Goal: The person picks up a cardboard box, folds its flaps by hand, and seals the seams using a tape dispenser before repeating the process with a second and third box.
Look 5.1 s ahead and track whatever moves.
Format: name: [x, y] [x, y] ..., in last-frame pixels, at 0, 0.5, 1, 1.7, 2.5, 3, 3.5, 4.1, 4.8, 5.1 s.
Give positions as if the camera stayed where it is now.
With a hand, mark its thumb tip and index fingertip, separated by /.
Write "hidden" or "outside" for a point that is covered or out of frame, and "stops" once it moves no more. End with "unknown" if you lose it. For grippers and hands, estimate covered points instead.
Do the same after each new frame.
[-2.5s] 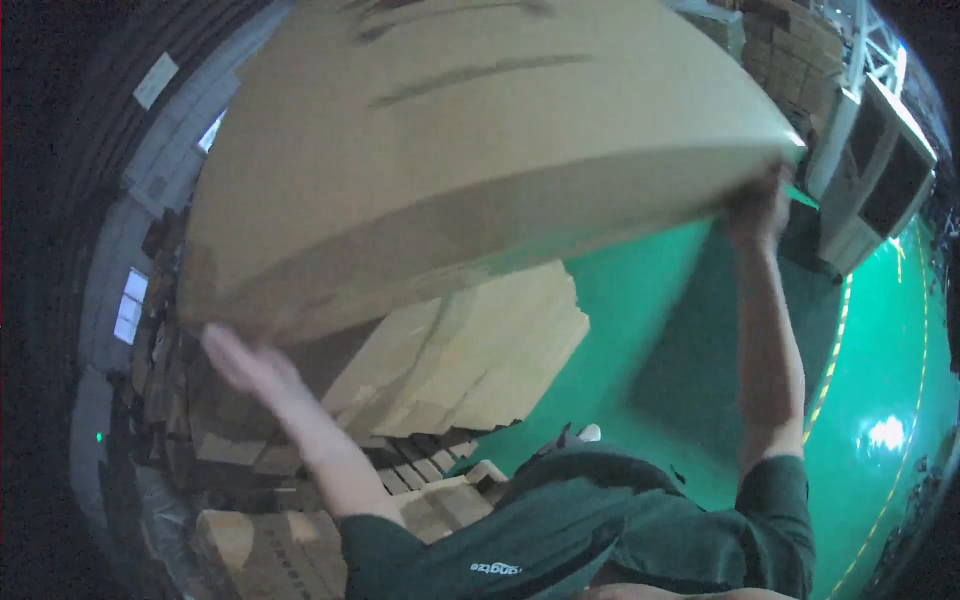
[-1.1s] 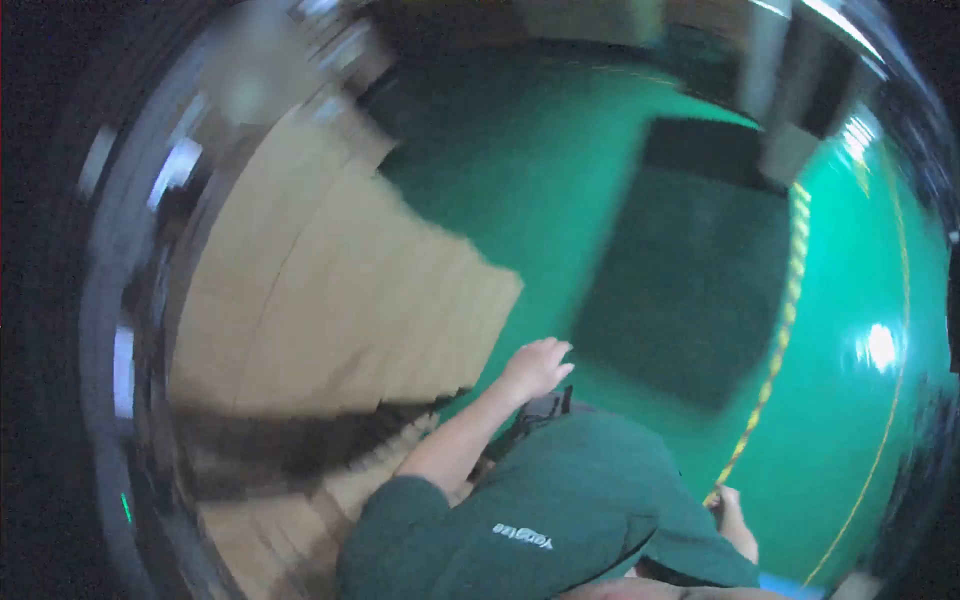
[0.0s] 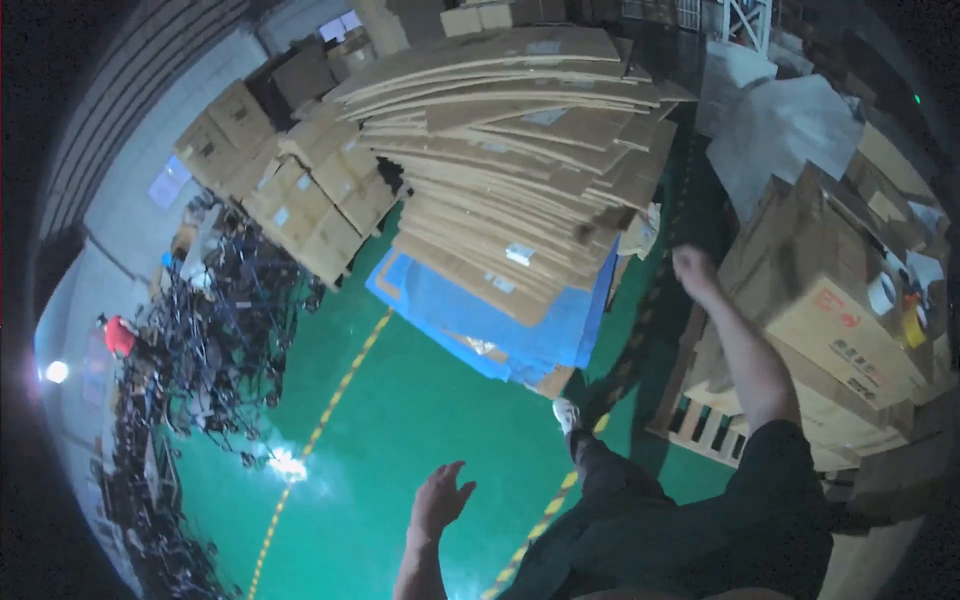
brown Proline cardboard box: [487, 52] [492, 30] [499, 25] [462, 38] [534, 172] [442, 130] [605, 443] [611, 526] [591, 558] [653, 579]
left hand: [467, 477]/[455, 458] [458, 445]/[444, 449] [447, 398]/[449, 394] [438, 358]/[434, 357] [369, 200]/[378, 186] [390, 394]/[353, 385] [501, 474]/[510, 469] [331, 443]/[354, 432] [556, 548]/[530, 542] outside/[530, 596]
right hand: [674, 259]/[675, 271] [579, 53]/[609, 45] [543, 70]/[562, 63] [528, 107]/[516, 90] [646, 439]/[645, 436] [787, 323]/[827, 272] [725, 470]/[737, 438] [666, 599]/[658, 595] outside outside/[726, 591]

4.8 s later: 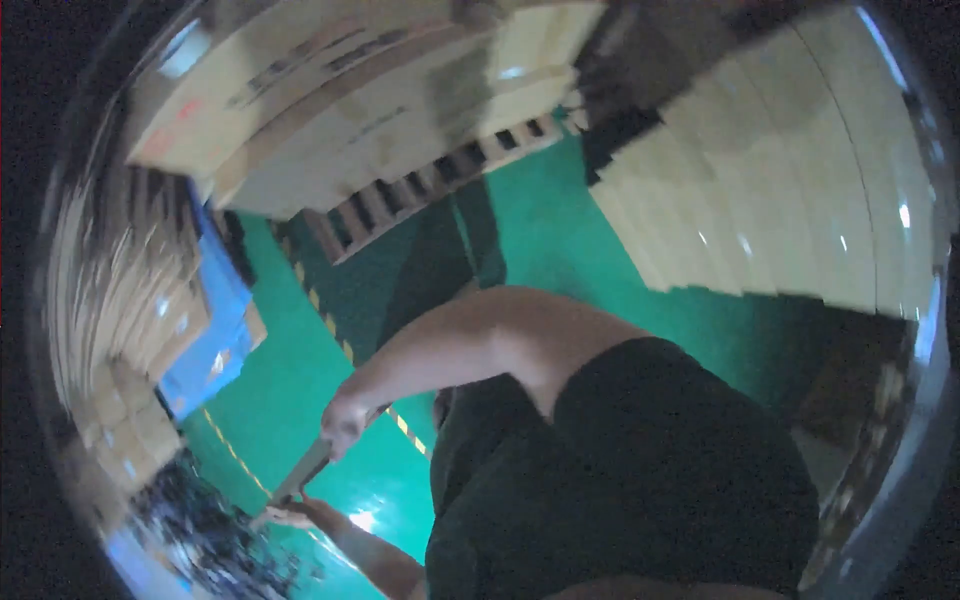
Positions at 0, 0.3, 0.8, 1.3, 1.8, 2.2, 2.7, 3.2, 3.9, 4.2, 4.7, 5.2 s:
brown Proline cardboard box: [327, 447] [321, 459] [330, 502] [339, 465] [321, 372] [313, 381] [318, 383] [323, 367] [328, 368] [328, 367] [343, 378] [329, 348]
left hand: [267, 484]/[261, 492] [293, 520]/[285, 525] [333, 542]/[321, 541] [409, 550]/[395, 557] [437, 507]/[432, 515] [421, 510]/[406, 520] [410, 527]/[412, 530] [437, 511]/[435, 507] [420, 458]/[400, 481] [458, 451]/[450, 465] [405, 453]/[396, 465] [307, 401]/[309, 394]
right hand: [341, 468]/[354, 452] [326, 457]/[336, 437] [318, 450]/[315, 439] [262, 350]/[259, 340] [239, 311]/[240, 311] [239, 240]/[216, 232] [243, 210]/[251, 197] [238, 203]/[247, 192] [258, 268]/[256, 240] [309, 242]/[295, 233] [279, 274]/[272, 265] [275, 258]/[283, 244]

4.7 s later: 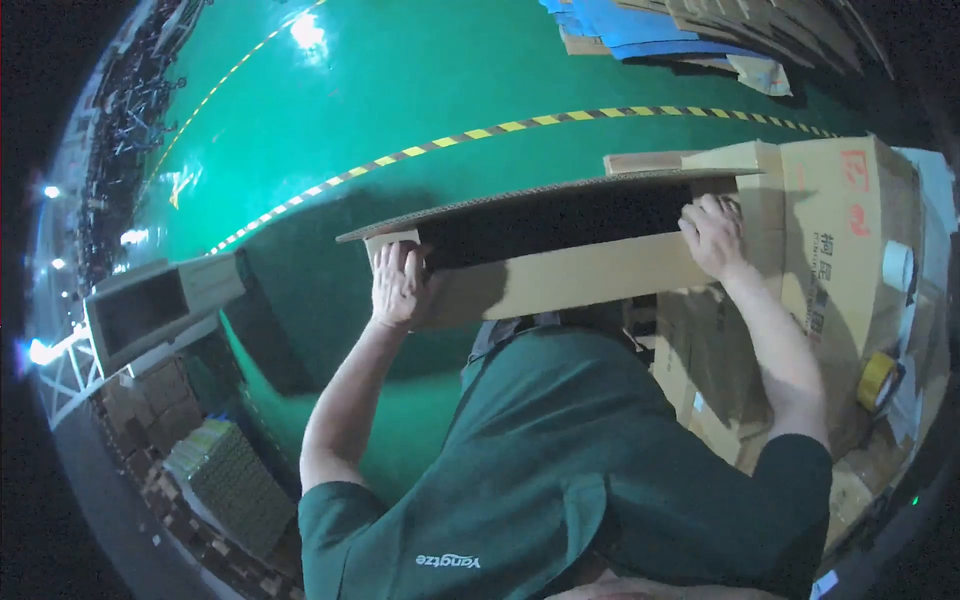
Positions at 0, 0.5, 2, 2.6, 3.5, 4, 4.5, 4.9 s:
brown Proline cardboard box: [555, 252] [594, 261] [611, 242] [630, 245] [567, 246] [612, 244] [631, 239] [624, 237]
left hand: [443, 275]/[430, 257] [564, 231]/[558, 212] [527, 233]/[564, 209] [572, 247]/[568, 200] [411, 269]/[386, 259] [577, 301]/[576, 239] [567, 316]/[593, 241] [573, 312]/[590, 243]
right hand: [681, 232]/[692, 227] [695, 231]/[697, 232] [726, 226]/[728, 220] [733, 204]/[740, 191] [724, 174]/[722, 189] [731, 175]/[733, 192] [709, 165]/[724, 193] [715, 170]/[720, 192]

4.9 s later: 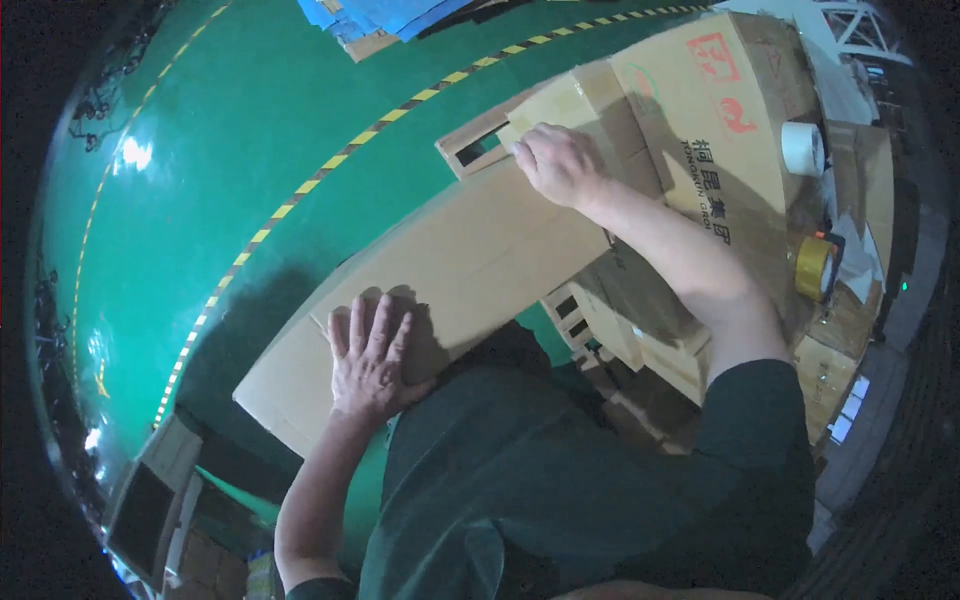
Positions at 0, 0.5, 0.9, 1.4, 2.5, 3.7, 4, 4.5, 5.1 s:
brown Proline cardboard box: [442, 285] [382, 334] [359, 352] [356, 354] [444, 295] [387, 316] [370, 321] [344, 316] [368, 315]
blue and orange tape dispenser with yellow tape roll: [818, 267] [818, 267] [818, 267] [818, 267] [818, 267] [416, 292] [381, 290] [383, 278] [376, 270]
left hand: [434, 381]/[411, 311] [431, 380]/[406, 310] [436, 382]/[409, 314] [399, 398]/[367, 352] [418, 386]/[382, 334] [413, 380]/[376, 331] [407, 381]/[374, 321] [348, 224]/[350, 239] [370, 219]/[364, 233]
right hand: [518, 144]/[537, 162] [369, 277]/[388, 258] [379, 268]/[360, 235] [379, 266]/[361, 237] [637, 249]/[641, 228] [447, 340]/[462, 264] [402, 340]/[384, 294] [399, 338]/[381, 284] [395, 328]/[367, 276]

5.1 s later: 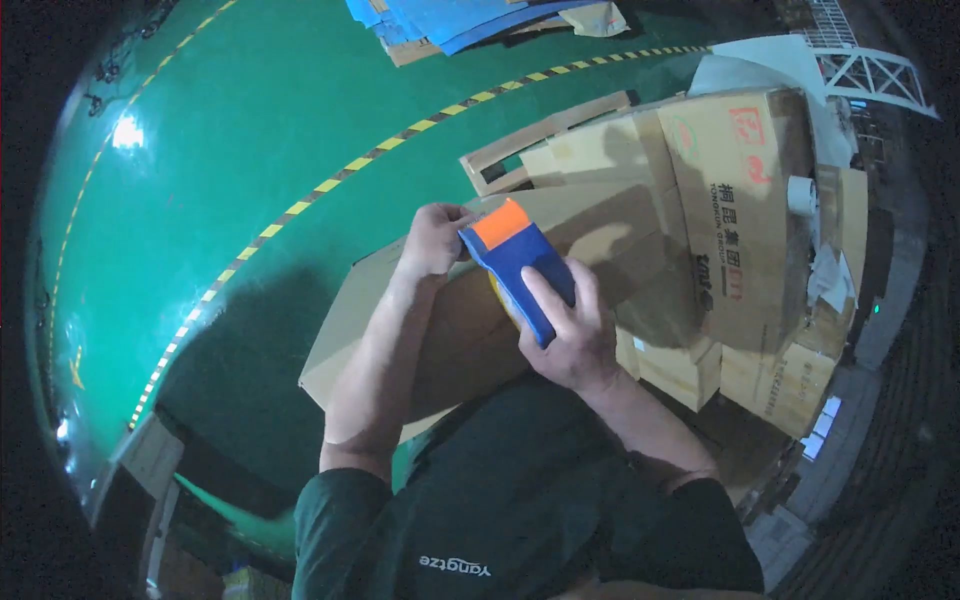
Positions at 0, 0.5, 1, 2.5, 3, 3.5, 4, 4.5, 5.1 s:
brown Proline cardboard box: [473, 315] [481, 319] [477, 318] [488, 330] [496, 320] [486, 322] [483, 318] [522, 296] [526, 283]
blue and orange tape dispenser with yellow tape roll: [518, 270] [555, 332] stops
left hand: [482, 223]/[478, 236] [474, 221]/[472, 235] [475, 244]/[469, 248] [496, 337]/[460, 283] [483, 322]/[454, 277] [501, 370]/[474, 319] [511, 382]/[493, 329] [524, 370]/[499, 316] [516, 362]/[504, 313]
right hand: [529, 324]/[527, 273] [556, 387]/[567, 338] [547, 386]/[557, 336] [568, 267]/[575, 222] [550, 264]/[565, 223] [547, 269]/[553, 228] [601, 228]/[612, 190] [646, 203]/[643, 209] [640, 216]/[634, 202]

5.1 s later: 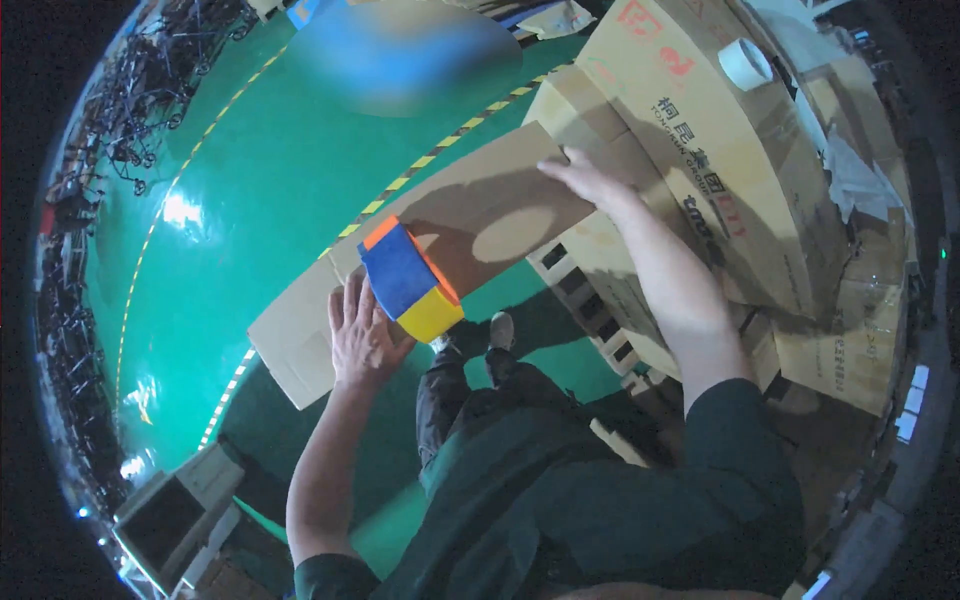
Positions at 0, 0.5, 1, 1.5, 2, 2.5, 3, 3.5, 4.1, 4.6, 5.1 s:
brown Proline cardboard box: [420, 247] [401, 263] [373, 291] [373, 295] [390, 286] [392, 288] [384, 282] [391, 273] [399, 266] [383, 286] [363, 297]
blue and orange tape dispenser with yellow tape roll: [408, 279] [408, 279] [393, 273] [408, 297] [482, 379] [471, 351] [471, 351] [535, 333] [348, 229] [352, 221] [490, 329]
left hand: [421, 326]/[388, 274] [414, 330]/[380, 275] [415, 333]/[377, 278] [410, 327]/[371, 278] [413, 325]/[376, 275] [414, 328]/[375, 275] [413, 328]/[377, 276] [404, 318]/[374, 274] [410, 319]/[371, 279] [382, 315]/[358, 279] [351, 312]/[341, 282]
right hand: [546, 157]/[557, 152] [541, 160]/[557, 148] [376, 305]/[400, 250] [394, 330]/[407, 286] [480, 419]/[495, 380] [465, 389]/[477, 342] [451, 353]/[457, 328] [528, 326]/[510, 307] [365, 229]/[367, 200] [355, 262]/[353, 217] [492, 379]/[501, 329]

